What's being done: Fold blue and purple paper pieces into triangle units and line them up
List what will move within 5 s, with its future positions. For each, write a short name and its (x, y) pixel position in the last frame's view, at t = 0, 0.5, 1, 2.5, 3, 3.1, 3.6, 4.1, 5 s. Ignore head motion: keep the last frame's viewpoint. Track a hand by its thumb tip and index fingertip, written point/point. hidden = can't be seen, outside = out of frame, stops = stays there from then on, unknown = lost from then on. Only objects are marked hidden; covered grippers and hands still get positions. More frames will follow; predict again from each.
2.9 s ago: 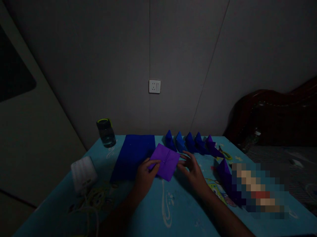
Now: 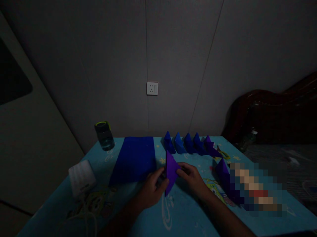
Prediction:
purple folded paper boat: (171, 172) (167, 184) (168, 170) (167, 175) (169, 181) (168, 182) (171, 187) (172, 191) (160, 165)
left hand: (167, 179)/(170, 174) (162, 171)/(168, 175) (163, 170)/(161, 161) (167, 176)/(166, 162) (168, 179)/(165, 185) (170, 180)/(166, 184) (174, 186)/(171, 192) (172, 186)/(171, 188) (151, 160)/(151, 156)
right hand: (176, 171)/(172, 169) (171, 178)/(170, 179) (174, 168)/(175, 173) (172, 176)/(169, 166) (173, 176)/(177, 184) (173, 177)/(177, 185) (172, 183)/(174, 185) (173, 178)/(173, 180) (176, 171)/(173, 168)

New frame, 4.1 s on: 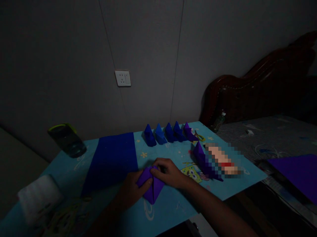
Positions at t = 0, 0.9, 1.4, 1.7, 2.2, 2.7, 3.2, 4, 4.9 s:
purple folded paper boat: (151, 184) (137, 161) (142, 164) (141, 169) (141, 169) (138, 163) (133, 161) (130, 174) (127, 180)
left hand: (151, 179)/(151, 181) (125, 158)/(127, 154) (136, 164)/(138, 157) (135, 167)/(139, 165) (143, 168)/(141, 169) (139, 163)/(138, 174) (134, 162)/(136, 169) (128, 166)/(135, 164) (116, 178)/(119, 167)
right hand: (151, 171)/(152, 173) (154, 164)/(152, 161) (147, 177)/(143, 167) (151, 168)/(149, 166) (149, 168)/(149, 163) (148, 170)/(149, 178) (153, 160)/(152, 174) (139, 179)/(140, 198) (133, 201)/(137, 200)

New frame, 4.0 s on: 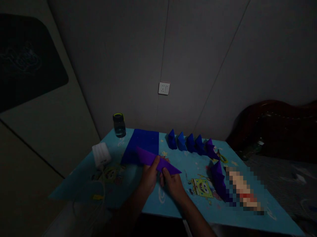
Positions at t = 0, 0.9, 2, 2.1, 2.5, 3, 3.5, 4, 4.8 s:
purple folded paper boat: (158, 163) (154, 167) (163, 182) (161, 181) (166, 175) (214, 180) (206, 174) (208, 177) (208, 177)
blue paper sheet: (142, 145) (142, 145) (142, 145) (142, 145) (142, 145) (142, 145) (142, 145) (144, 148) (159, 181)
left hand: (159, 156)/(162, 157) (148, 161)/(149, 155) (162, 176)/(162, 164) (161, 178)/(161, 166) unknown
right hand: (164, 168)/(160, 182) (155, 181)/(157, 183) (175, 180)/(171, 179) (172, 186)/(172, 176) (170, 203)/(172, 191) (220, 201)/(215, 195) (213, 191)/(209, 185) (181, 192)/(176, 189) (171, 168)/(167, 169)

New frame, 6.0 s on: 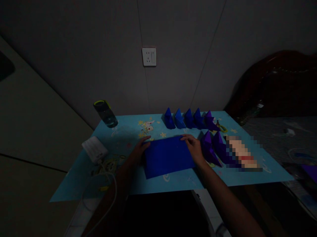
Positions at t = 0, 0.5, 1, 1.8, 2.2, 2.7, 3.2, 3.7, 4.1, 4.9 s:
blue paper sheet: (168, 156) (163, 151) (162, 151) (163, 157) (164, 158) (163, 158) (167, 144) (155, 154) (152, 151) (161, 166)
left hand: (150, 141)/(151, 137) (149, 143)/(147, 136) (150, 143)/(151, 137) (159, 158)/(166, 149) (159, 158)/(166, 150) (156, 150)/(158, 148) (135, 142)/(131, 134) (156, 174)/(159, 165) (157, 173)/(158, 164) (153, 170)/(157, 165)
right hand: (184, 139)/(182, 141) (177, 141)/(177, 135) (174, 144)/(177, 139) (170, 154)/(165, 151) (170, 152)/(165, 149) (173, 147)/(171, 146) (182, 154)/(175, 149) (167, 168)/(164, 168) (165, 156)/(164, 149) (167, 158)/(166, 159)

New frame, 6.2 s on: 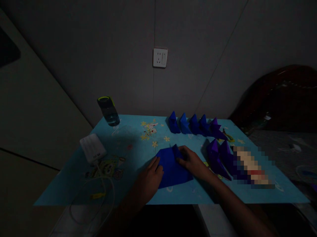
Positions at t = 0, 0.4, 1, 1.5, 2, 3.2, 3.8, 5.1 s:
blue paper sheet: (170, 169) (166, 171) (165, 171) (163, 171) (164, 169) (169, 168) (167, 133) (171, 132)
right hand: (178, 159)/(176, 153) (176, 163)/(166, 155) (169, 188)/(165, 168) (173, 190)/(167, 171) (172, 174)/(169, 173) (183, 168)/(181, 161) (184, 131)/(188, 128) (187, 134)/(184, 137)

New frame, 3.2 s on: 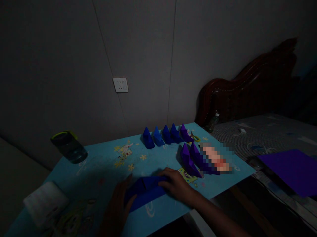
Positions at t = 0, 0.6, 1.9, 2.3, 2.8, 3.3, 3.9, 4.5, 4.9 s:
blue paper sheet: (146, 190) (138, 153) (142, 150) (141, 153) (142, 154) (140, 150) (139, 150) (135, 150) (138, 151)
left hand: (132, 192)/(131, 177) (122, 154)/(119, 150) (124, 158)/(125, 155) (121, 159)/(122, 157) (120, 162)/(123, 158) (119, 159)/(121, 154) (121, 157)/(122, 153) (116, 156)/(115, 156) (124, 161)/(123, 155)
right hand: (159, 184)/(156, 177) (153, 146)/(157, 141) (156, 147)/(156, 151) (156, 150)/(155, 150) (157, 150)/(155, 149) (157, 149)/(155, 149) (155, 150)/(157, 151) (153, 155)/(150, 150) (157, 150)/(154, 148)

